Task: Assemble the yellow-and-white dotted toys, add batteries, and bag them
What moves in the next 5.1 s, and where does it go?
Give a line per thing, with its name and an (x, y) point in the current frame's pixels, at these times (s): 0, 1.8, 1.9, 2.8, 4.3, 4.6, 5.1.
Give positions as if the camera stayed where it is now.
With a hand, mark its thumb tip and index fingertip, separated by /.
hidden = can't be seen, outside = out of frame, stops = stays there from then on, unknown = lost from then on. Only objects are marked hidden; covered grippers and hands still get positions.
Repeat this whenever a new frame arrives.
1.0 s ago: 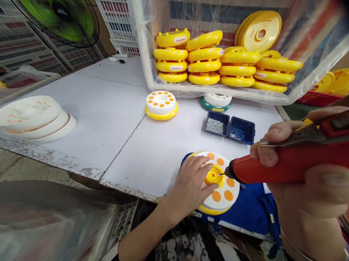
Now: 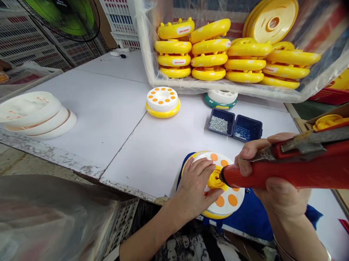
yellow-and-white dotted toy: (215, 183) (215, 178) (215, 180) (209, 185) (173, 182) (150, 177) (153, 177)
red electric screwdriver: (294, 165) outside stops
left hand: (222, 193)/(220, 170) (198, 200)/(190, 158) (197, 206)/(190, 158) (190, 186)/(183, 157) (159, 216)/(143, 154) (154, 192)/(128, 160) (149, 192)/(124, 163)

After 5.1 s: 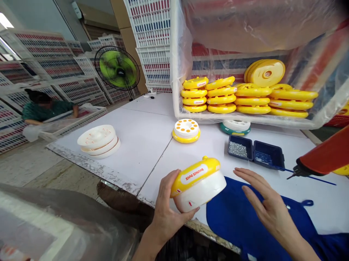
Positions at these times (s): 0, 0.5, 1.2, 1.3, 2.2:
yellow-and-white dotted toy: (198, 184) (208, 189) (203, 185) (203, 187) (234, 198)
left hand: (191, 200)/(178, 171) (198, 203)/(191, 178) (197, 200)/(192, 181) (196, 200)/(192, 181) (220, 210)/(215, 165)
right hand: (239, 186)/(231, 172) (224, 189)/(218, 159) (220, 188)/(220, 157) (220, 187)/(220, 158) (256, 228)/(260, 181)

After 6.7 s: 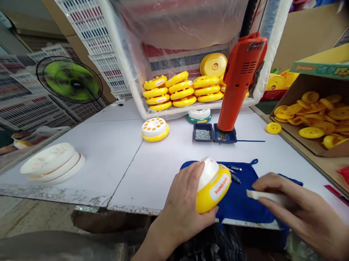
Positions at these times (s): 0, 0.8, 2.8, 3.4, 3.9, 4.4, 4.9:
yellow-and-white dotted toy: (209, 185) (202, 191) (209, 192) (204, 188) (208, 187) (204, 191) (201, 191)
white cleaning sponge: (268, 197) (215, 180) (245, 182) (248, 172) (250, 183) (225, 178) (215, 177)
left hand: (209, 205)/(206, 164) (214, 207)/(209, 171) (220, 207)/(217, 174) (208, 203)/(201, 166) (209, 205)/(203, 169) (212, 209)/(210, 173) (213, 213)/(196, 172)
right hand: (264, 198)/(260, 194) (214, 182)/(217, 191) (241, 178)/(243, 183) (244, 170)/(247, 173) (254, 189)/(250, 182) (224, 181)/(215, 178) (213, 181)/(208, 178)

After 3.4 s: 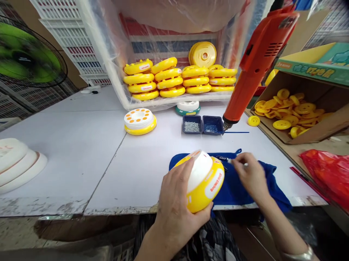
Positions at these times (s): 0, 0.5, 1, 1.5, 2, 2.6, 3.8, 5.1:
yellow-and-white dotted toy: (200, 181) (203, 180) (199, 184) (196, 185) (192, 184) (192, 182) (189, 181) (194, 180)
white cleaning sponge: (236, 162) (238, 172) (220, 170) (210, 169) (199, 173) (195, 176) (187, 173) (254, 163)
left hand: (203, 196)/(197, 159) (203, 198)/(199, 162) (207, 201)/(206, 166) (208, 205)/(191, 165) (205, 203)/(190, 166) (202, 204)/(190, 166) (201, 200)/(189, 164) (197, 206)/(190, 165)
right hand: (232, 160)/(235, 163) (241, 176)/(237, 170) (218, 172)/(211, 170) (208, 173)/(203, 171) (204, 178)/(197, 181) (201, 176)/(197, 183) (199, 175)/(200, 183) (253, 163)/(244, 151)

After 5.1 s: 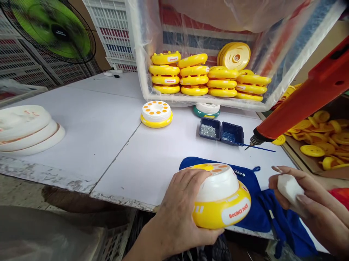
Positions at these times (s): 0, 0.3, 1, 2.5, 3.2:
yellow-and-white dotted toy: (217, 194) (218, 197) (218, 198) (210, 196) (213, 198)
white cleaning sponge: (292, 192) (288, 192) (275, 194) (226, 194) (232, 198)
left hand: (215, 223)/(217, 177) (216, 225)/(221, 179) (218, 226)/(216, 180) (222, 222)/(218, 175) (223, 224)/(222, 178)

